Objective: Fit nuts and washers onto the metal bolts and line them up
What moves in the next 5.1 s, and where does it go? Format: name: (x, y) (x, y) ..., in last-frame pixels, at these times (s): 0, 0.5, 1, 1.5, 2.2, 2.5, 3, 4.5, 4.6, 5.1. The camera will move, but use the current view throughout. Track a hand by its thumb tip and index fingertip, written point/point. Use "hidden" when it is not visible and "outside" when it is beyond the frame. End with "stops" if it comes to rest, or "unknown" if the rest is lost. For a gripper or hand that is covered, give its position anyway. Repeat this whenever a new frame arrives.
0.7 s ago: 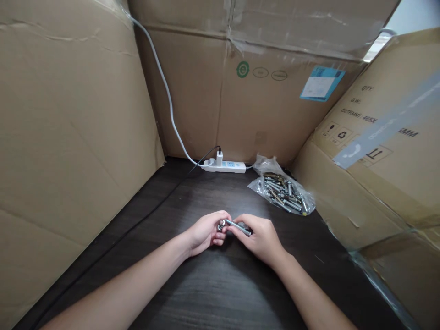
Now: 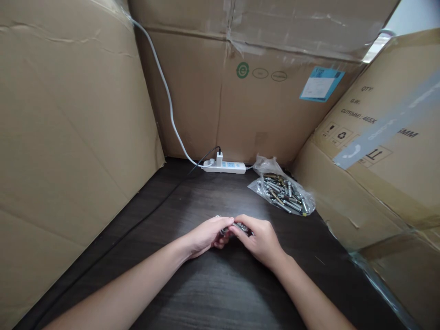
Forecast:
silver metal bolt: (238, 227) (241, 225) (225, 188) (219, 174) (226, 174) stops
metal bolt sleeve: hidden (231, 221) (207, 184) (209, 174) stops
silver metal bolt: hidden (250, 227) hidden hidden (238, 191) (238, 191) (240, 194) (231, 219) (233, 216) (237, 208)
left hand: (236, 219)/(229, 233) (227, 214)/(222, 223) (204, 186)/(204, 186) (206, 175)/(207, 173) (216, 178)/(221, 177) (210, 183)/(213, 180) (209, 193)/(215, 188) (230, 220)/(232, 221) (232, 218)/(231, 221) (233, 207)/(237, 205)
right hand: (233, 229)/(231, 229) (244, 230)/(241, 228) (228, 191)/(226, 190) (220, 175)/(219, 173) (236, 192)/(234, 191) (235, 192)/(232, 191) (238, 197)/(235, 194) (233, 221)/(229, 225) (234, 221)/(229, 225) (235, 210)/(231, 206)

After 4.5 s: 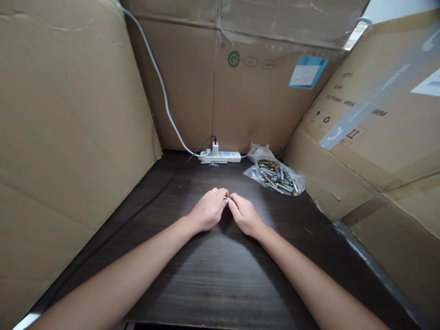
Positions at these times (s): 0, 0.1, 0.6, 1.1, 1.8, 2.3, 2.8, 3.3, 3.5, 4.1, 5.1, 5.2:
silver metal bolt: (228, 199) (229, 197) (233, 190) (234, 188) (234, 189) (235, 188) (234, 191) (231, 194) (231, 194) (232, 191) stops
left hand: (227, 200)/(229, 201) (229, 198)/(228, 201) (229, 189)/(233, 187) (226, 188)/(227, 192) (215, 193)/(227, 189) (216, 192)/(224, 188) (229, 189)/(229, 191) (228, 186)/(220, 200) (227, 184)/(217, 198) (225, 187)/(226, 189) (224, 182)/(224, 191) (225, 183)/(224, 191)
right hand: (230, 201)/(226, 205) (230, 201)/(227, 205) (231, 192)/(227, 189) (232, 191)/(230, 192) (232, 191)/(230, 193) (233, 190)/(231, 192) (231, 193)/(228, 194) (228, 196)/(224, 195) (228, 196)/(224, 193) (230, 194)/(227, 190) (227, 193)/(223, 186) (227, 193)/(224, 187)

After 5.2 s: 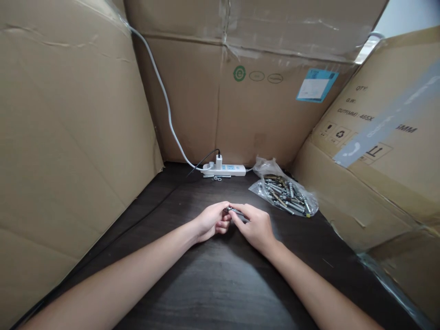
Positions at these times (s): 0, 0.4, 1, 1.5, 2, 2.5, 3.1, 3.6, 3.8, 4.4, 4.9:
silver metal bolt: (235, 212) (237, 211) (236, 212) (238, 213) (240, 214) (225, 186) (225, 180) (228, 176) (228, 178) stops
metal bolt sleeve: hidden hidden hidden hidden (232, 213) (212, 184) (210, 179) stops
left hand: (230, 203)/(230, 213) (230, 202)/(231, 211) (228, 203)/(225, 211) (224, 217)/(226, 210) (233, 207)/(229, 213) (211, 185)/(209, 185) (210, 181)/(211, 179) (219, 189)/(225, 190) (216, 187)/(224, 185) (210, 198)/(218, 186) (211, 197)/(217, 184)
right hand: (233, 214)/(229, 207) (235, 213)/(229, 204) (234, 215)/(235, 218) (237, 216)/(231, 213) (235, 216)/(232, 208) (227, 188)/(227, 189) (224, 181)/(223, 179) (230, 177)/(227, 176) (232, 178)/(227, 177) (224, 191)/(220, 186) (222, 190)/(219, 181)

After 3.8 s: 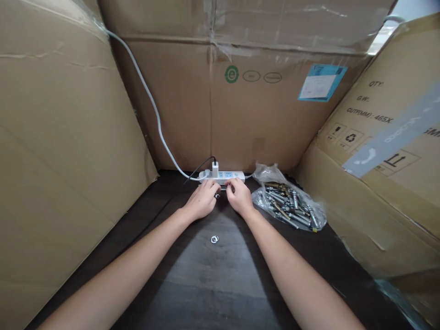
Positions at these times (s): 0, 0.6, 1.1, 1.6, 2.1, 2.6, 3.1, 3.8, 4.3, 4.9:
silver metal bolt: hidden hidden hidden hidden hidden hidden (276, 213) (230, 247) (237, 254) (241, 254)
left hand: (211, 199)/(220, 197) (205, 211)/(214, 197) (206, 210)/(213, 195) (211, 242)/(217, 237) (215, 244)/(219, 242) (214, 246)/(216, 248) (219, 246)/(226, 235) (227, 247)/(230, 252) (223, 248)/(232, 253) (210, 252)/(231, 253)
right hand: (229, 188)/(224, 187) (221, 203)/(217, 197) (218, 202)/(215, 192) (280, 213)/(275, 205) (291, 213)/(286, 205) (292, 212)/(288, 205) (276, 214)/(270, 210) (231, 248)/(233, 262) (230, 257)/(229, 256) (233, 255)/(236, 253)

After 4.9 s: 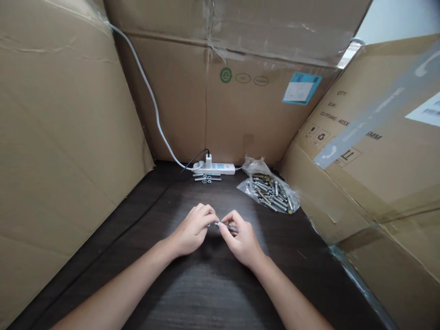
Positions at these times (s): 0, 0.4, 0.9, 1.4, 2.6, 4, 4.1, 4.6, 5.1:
silver hex nut: (217, 225) (220, 227) (222, 225) (221, 225) (222, 228) (216, 230) (215, 231) (211, 236) (209, 235)
left hand: (203, 227)/(220, 227) (214, 232)/(221, 230) (215, 237)/(223, 229) (211, 232)/(225, 222) (219, 227)/(223, 226) (219, 220)/(220, 223) (220, 225)/(218, 222) (219, 220)/(220, 232) (218, 220)/(216, 232)
right hand: (221, 227)/(224, 226) (228, 222)/(224, 225) (233, 219)/(227, 222) (234, 219)/(228, 220) (236, 220)/(230, 222) (230, 222)/(223, 221) (230, 222)/(223, 221) (225, 223)/(223, 221) (231, 221)/(223, 222)

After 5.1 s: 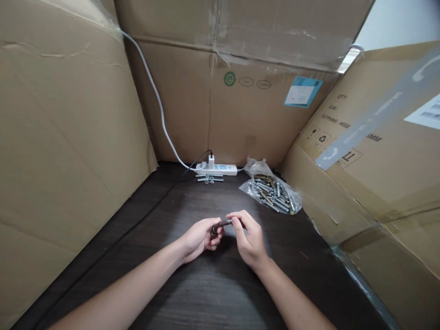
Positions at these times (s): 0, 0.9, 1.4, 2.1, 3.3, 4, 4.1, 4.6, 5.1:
silver metal bolt: (229, 222) (221, 197) (214, 182) stops
metal bolt sleeve: (220, 225) (201, 191) (200, 182) hidden hidden (201, 180) stops
silver hex nut: (213, 234) hidden hidden hidden hidden (207, 184) stops
left hand: (221, 219)/(220, 231) (201, 192)/(200, 193) (201, 183)/(203, 183) (208, 189)/(210, 184) (206, 187)/(210, 180) (202, 197)/(210, 194) (201, 196)/(209, 195) (197, 214)/(201, 220) (212, 211)/(217, 206)
right hand: (234, 220)/(227, 220) (232, 200)/(230, 200) (222, 186)/(219, 185) (284, 215)/(279, 213) (264, 217)/(260, 214) (264, 218)/(261, 216) (268, 215)/(263, 214) (264, 197)/(263, 195) (241, 209)/(238, 206)

